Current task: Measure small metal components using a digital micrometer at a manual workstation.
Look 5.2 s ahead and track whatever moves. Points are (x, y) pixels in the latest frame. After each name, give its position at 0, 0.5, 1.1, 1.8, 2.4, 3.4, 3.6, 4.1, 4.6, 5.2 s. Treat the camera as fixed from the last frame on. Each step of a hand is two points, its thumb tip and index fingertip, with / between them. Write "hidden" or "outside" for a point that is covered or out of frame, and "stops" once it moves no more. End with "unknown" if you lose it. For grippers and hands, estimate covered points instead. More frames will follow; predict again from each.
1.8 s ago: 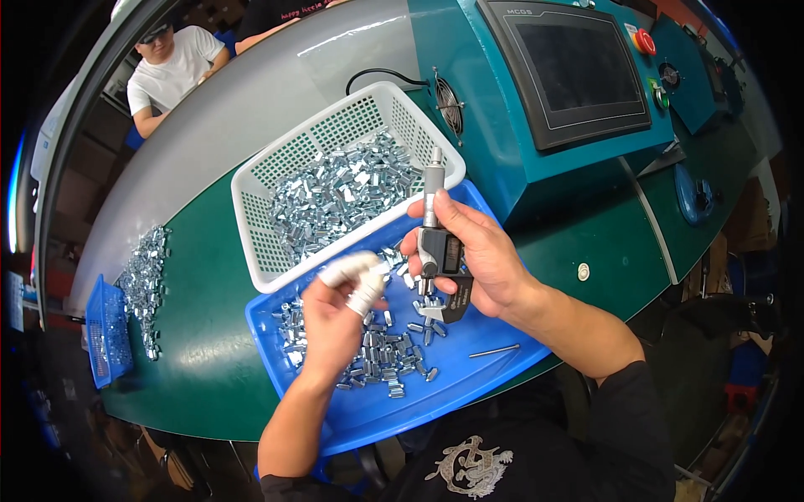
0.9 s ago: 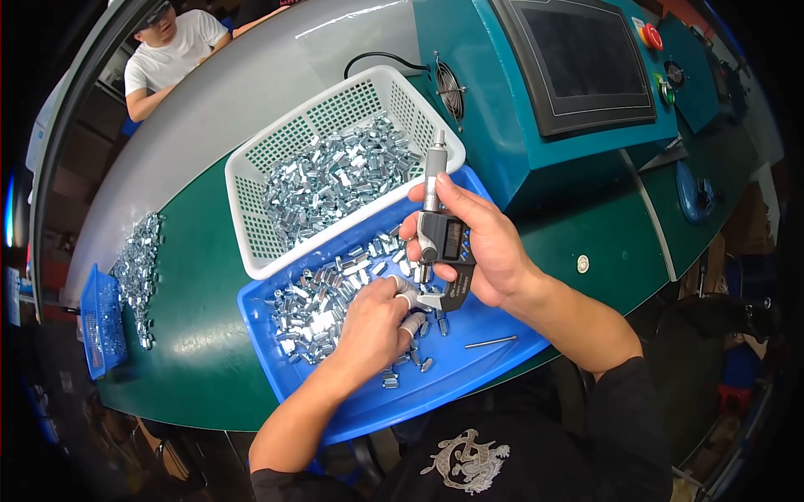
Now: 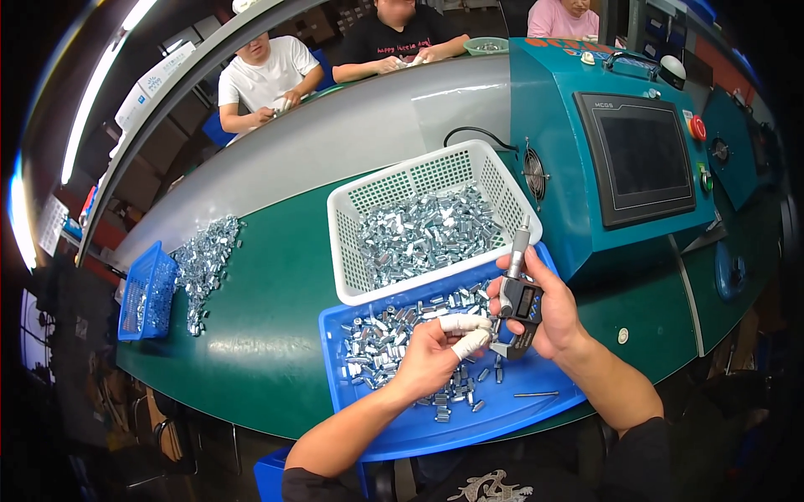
small shiny metal component: (489, 330) (495, 336) (487, 339) (470, 324) hidden hidden hidden hidden hidden hidden
small shiny metal component: hidden hidden hidden hidden hidden (461, 315) (466, 323) (482, 333) (487, 341) (489, 341)
left hand: (482, 336)/(488, 322) (484, 343)/(491, 330) (478, 343)/(483, 331) (465, 329)/(465, 314) (475, 362)/(469, 348) (461, 327)/(467, 306) (471, 337)/(474, 311) (478, 342)/(484, 323) stops

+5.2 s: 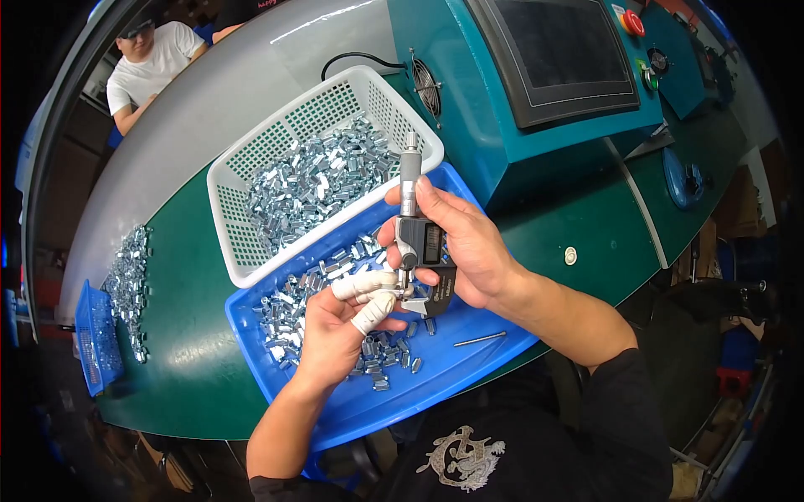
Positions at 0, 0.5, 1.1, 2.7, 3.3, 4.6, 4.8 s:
digital micrometer: (418, 241) (419, 242) (419, 246) (395, 223) (391, 225) (386, 230) (371, 236)
small shiny metal component: (402, 291) (399, 292) (370, 272) hidden hidden hidden hidden
small shiny metal component: hidden hidden hidden (379, 259) (368, 268) (366, 284) (359, 284)
left hand: (389, 298)/(395, 277) (386, 301)/(392, 275) (364, 284)/(357, 262) (378, 271)/(376, 250) (358, 280)/(361, 260) (354, 290)/(361, 269) (354, 289)/(360, 276)
right hand: (428, 175)/(392, 201) (426, 175)/(397, 203) (425, 180)/(392, 207) (396, 143)/(357, 173) (406, 147)/(356, 171) (396, 157)/(360, 180) (366, 180)/(349, 197)

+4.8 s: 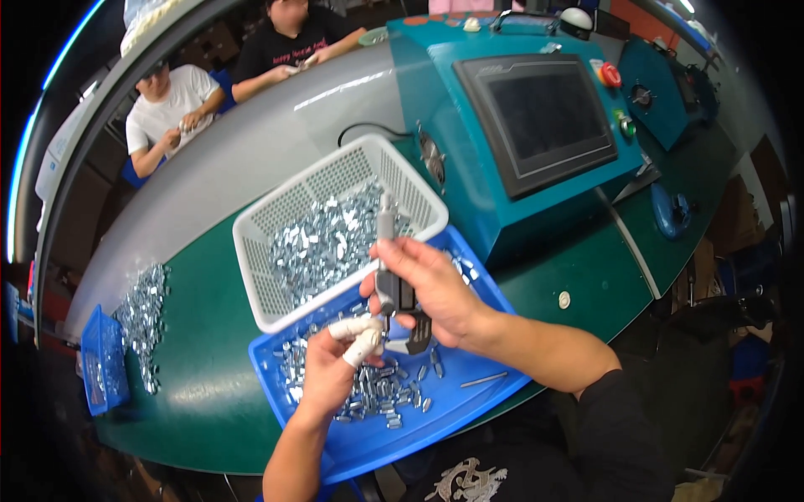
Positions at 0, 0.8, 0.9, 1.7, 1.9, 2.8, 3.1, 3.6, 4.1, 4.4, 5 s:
digital micrometer: (394, 289) (403, 288) (414, 280) (401, 292) (406, 281) (408, 277) (409, 279) (409, 285) (408, 279) (409, 280) (414, 281)
left hand: (378, 334)/(383, 323) (365, 322)/(346, 291) (392, 335)/(379, 314) (390, 346)/(381, 331) (379, 325)/(376, 309) (384, 326)/(386, 306) (384, 328)/(386, 307) (371, 318)/(370, 302) (408, 342)/(399, 324) (400, 345)/(395, 335) (399, 338)/(396, 321)
right hand: (391, 241)/(375, 255) (405, 233)/(376, 252) (419, 222)/(387, 244) (405, 233)/(375, 264) (412, 222)/(379, 251) (418, 221)/(385, 234) (416, 222)/(392, 242) (415, 227)/(383, 250) (415, 225)/(386, 246) stops

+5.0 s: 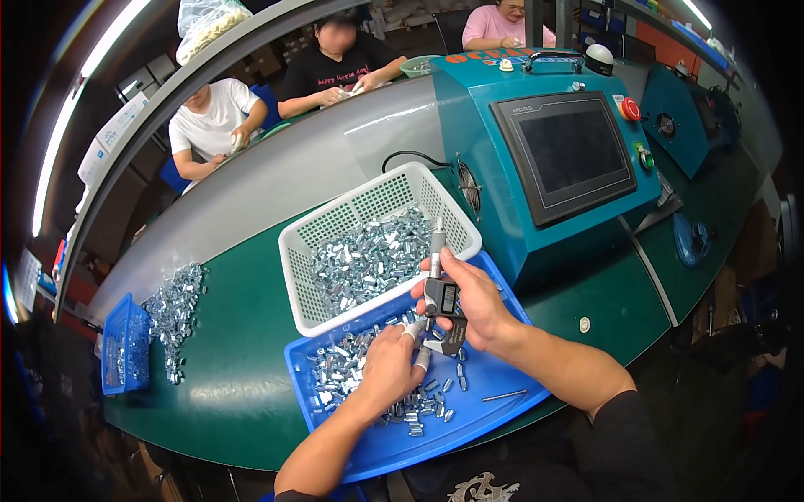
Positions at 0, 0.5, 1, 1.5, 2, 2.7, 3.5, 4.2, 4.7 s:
digital micrometer: (441, 297) (439, 295) (438, 299) (438, 296) (432, 313) (446, 302) (450, 293) (446, 298) (444, 300)
small shiny metal component: hidden (406, 329) (424, 339) (422, 337) (419, 348) hidden hidden hidden hidden
left hand: (423, 352)/(420, 336) (410, 339)/(405, 321) (416, 345)/(417, 329) (411, 340)/(414, 324) (413, 350)/(416, 342) (455, 374)/(436, 346) (424, 343)/(419, 330) stops
right hand: (448, 248)/(422, 266) (449, 246)/(422, 263) (449, 249)/(421, 266) (448, 244)/(421, 263) (435, 260)/(414, 282) (451, 248)/(422, 271) (457, 242)/(432, 262) (461, 240)/(425, 266) (452, 251)/(426, 270)

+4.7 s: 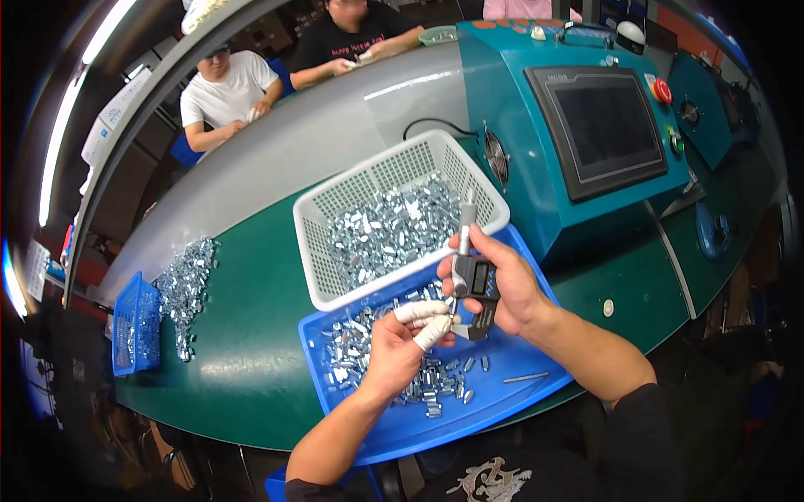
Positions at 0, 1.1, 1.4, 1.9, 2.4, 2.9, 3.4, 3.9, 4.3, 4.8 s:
left hand: (445, 324)/(449, 308) (439, 330)/(441, 311) (440, 329)/(442, 310) (438, 325)/(443, 308) (403, 289)/(388, 261) (461, 351)/(451, 341) (448, 338)/(445, 324) (439, 319)/(444, 298) (445, 322)/(449, 307) (443, 322)/(450, 308)

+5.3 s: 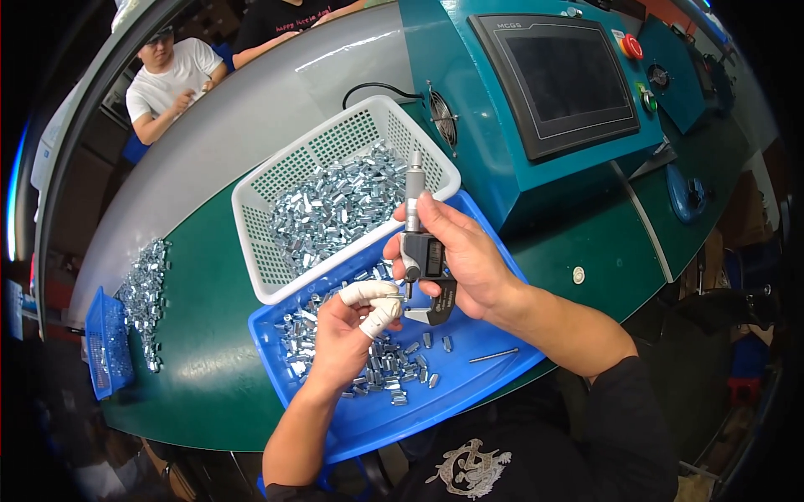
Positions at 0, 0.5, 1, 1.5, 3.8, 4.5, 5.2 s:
digital micrometer: (422, 255) (431, 250) (432, 248) (435, 251) (427, 255) (432, 244) (435, 244)
small shiny metal component: hidden hidden hidden hidden hidden (396, 272) (412, 289)
left hand: (392, 305)/(394, 289) (429, 331)/(413, 318) (408, 308)/(402, 294) (399, 303)/(400, 284) (282, 220)/(290, 198) (390, 282)/(382, 263) (404, 299)/(403, 277)
right hand: (431, 192)/(400, 216) (440, 189)/(404, 211) (441, 186)/(407, 208) (445, 188)/(408, 208) (431, 196)/(401, 216) (447, 182)/(406, 200) (450, 184)/(413, 201)

